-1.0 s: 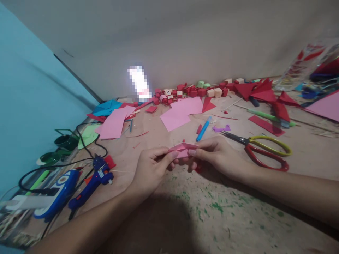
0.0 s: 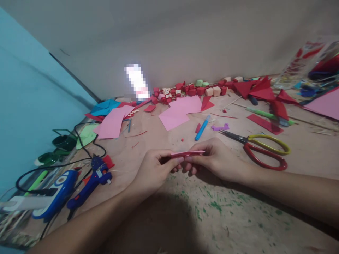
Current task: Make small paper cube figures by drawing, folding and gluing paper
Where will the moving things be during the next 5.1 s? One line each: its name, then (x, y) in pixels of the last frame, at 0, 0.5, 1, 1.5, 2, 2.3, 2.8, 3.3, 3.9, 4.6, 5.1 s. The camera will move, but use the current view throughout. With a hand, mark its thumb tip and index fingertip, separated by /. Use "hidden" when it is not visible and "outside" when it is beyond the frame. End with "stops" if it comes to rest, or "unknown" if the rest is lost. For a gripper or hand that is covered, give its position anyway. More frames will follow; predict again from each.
small folded pink paper: (188, 154) (183, 151) (184, 151) (184, 148) (184, 148) (185, 153) (186, 154) (185, 155) (184, 151) (183, 155) (184, 163)
left hand: (184, 158)/(185, 165) (180, 154)/(181, 161) (178, 154)/(180, 159) (175, 150)/(174, 158) (174, 148)/(173, 157) (178, 148)/(179, 158) (177, 151)/(172, 156) (188, 162)/(179, 160) (177, 151)/(174, 154) (180, 154)/(181, 160) (179, 152)/(181, 150)
right hand: (180, 158)/(183, 168) (181, 157)/(185, 166) (181, 157)/(183, 166) (183, 156)/(182, 163) (183, 156)/(184, 167) (183, 159)/(187, 170) (183, 154)/(193, 166) (181, 158)/(188, 166) (187, 151)/(186, 156) (185, 152)/(187, 158) (184, 154)/(186, 163)

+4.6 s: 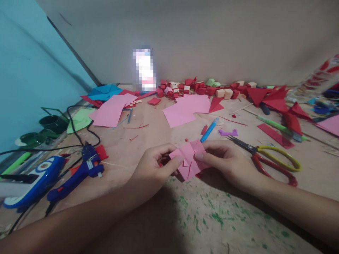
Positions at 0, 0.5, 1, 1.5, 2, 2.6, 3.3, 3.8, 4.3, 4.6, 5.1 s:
small folded pink paper: (189, 159) (189, 167) (191, 163) (191, 160) (191, 162) (190, 160) (189, 156) (191, 155) stops
left hand: (185, 157)/(186, 163) (185, 155)/(186, 152) (180, 155)/(180, 153) (183, 155)/(184, 152) (183, 153)/(184, 165) (185, 155)/(188, 153) (184, 156)/(182, 138) (179, 153)/(177, 147) (183, 159)/(186, 146) (181, 153)/(183, 143) (193, 167)/(191, 152)
right hand: (192, 155)/(193, 163) (190, 158)/(191, 167) (193, 151)/(189, 156) (191, 152)/(188, 153) (191, 153)/(190, 157) (192, 150)/(193, 160) (195, 149)/(189, 145) (196, 146)/(189, 142) (193, 154)/(185, 143) (193, 157)/(185, 145) (195, 150)/(189, 161)

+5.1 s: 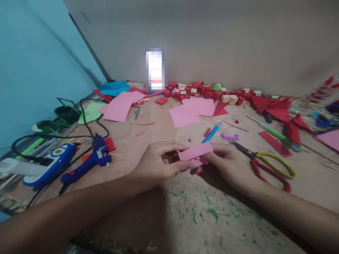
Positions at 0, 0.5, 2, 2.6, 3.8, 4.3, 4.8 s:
small folded pink paper: (195, 154) (190, 145) (192, 152) (194, 155) (195, 156) (191, 152) (195, 148)
left hand: (195, 165)/(195, 151) (184, 147)/(189, 145) (190, 156)/(188, 161) (186, 156)/(187, 164) (193, 159)/(191, 169) (189, 158)/(187, 165) (193, 150)/(183, 159)
right hand: (199, 149)/(192, 159) (209, 151)/(198, 133) (196, 149)/(197, 159) (189, 160)/(190, 168) (189, 160)/(186, 168) (191, 156)/(189, 174) (196, 151)/(193, 170)

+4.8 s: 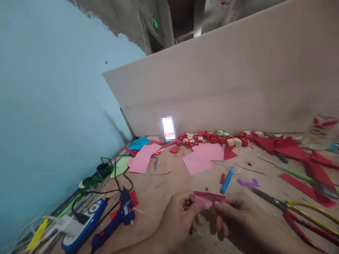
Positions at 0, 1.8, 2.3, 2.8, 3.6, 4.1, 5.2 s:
small folded pink paper: (209, 199) (212, 206) (210, 201) (210, 201) (207, 205) (207, 206) (211, 213)
left hand: (207, 201)/(201, 213) (209, 214)/(208, 201) (200, 201)/(203, 196) (200, 198)/(202, 206) (205, 207)/(206, 207) (206, 208)/(205, 211) (199, 202)/(200, 202)

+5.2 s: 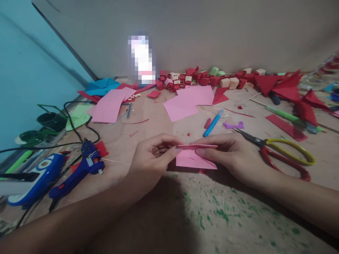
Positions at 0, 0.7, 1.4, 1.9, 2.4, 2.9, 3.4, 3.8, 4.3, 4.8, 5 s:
small folded pink paper: (194, 157) (190, 152) (191, 151) (191, 153) (190, 151) (200, 150) (196, 153) (196, 151) (193, 157) (187, 159) (187, 160)
left hand: (182, 147)/(183, 146) (183, 145)/(180, 138) (183, 144)/(183, 153) (183, 147)/(186, 142) (182, 144)/(181, 156) (185, 154)/(186, 168) (183, 147)/(181, 159) (183, 148)/(182, 149) (189, 159)/(193, 146) (175, 140)/(175, 143) (174, 137)/(174, 141)
right hand: (195, 150)/(188, 148) (191, 163)/(184, 140) (196, 148)/(196, 155) (192, 154)/(193, 154) (194, 149)/(196, 156) (195, 155)/(196, 154) (196, 162)/(199, 164) (198, 155)/(201, 161) (193, 158)/(205, 172) (193, 160)/(206, 174) (192, 161)/(202, 175)

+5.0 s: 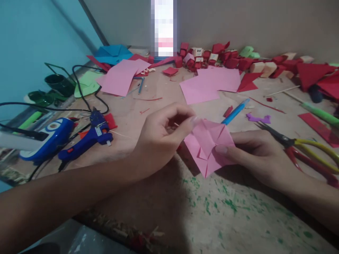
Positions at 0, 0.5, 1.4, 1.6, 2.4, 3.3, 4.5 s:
small folded pink paper: (208, 146) (210, 146) (220, 148) (218, 147) (220, 140) (223, 141) (225, 135)
left hand: (198, 118)/(196, 123) (201, 120)/(199, 125) (206, 139)/(204, 137) (206, 138)/(202, 131) (207, 131)/(201, 131) (206, 145)/(205, 137) (212, 150)/(218, 145)
right hand: (214, 148)/(220, 165) (214, 146)/(217, 163) (221, 138)/(219, 133) (216, 143)/(212, 136) (225, 134)/(216, 129) (225, 131)/(222, 139) (221, 143)/(218, 144)

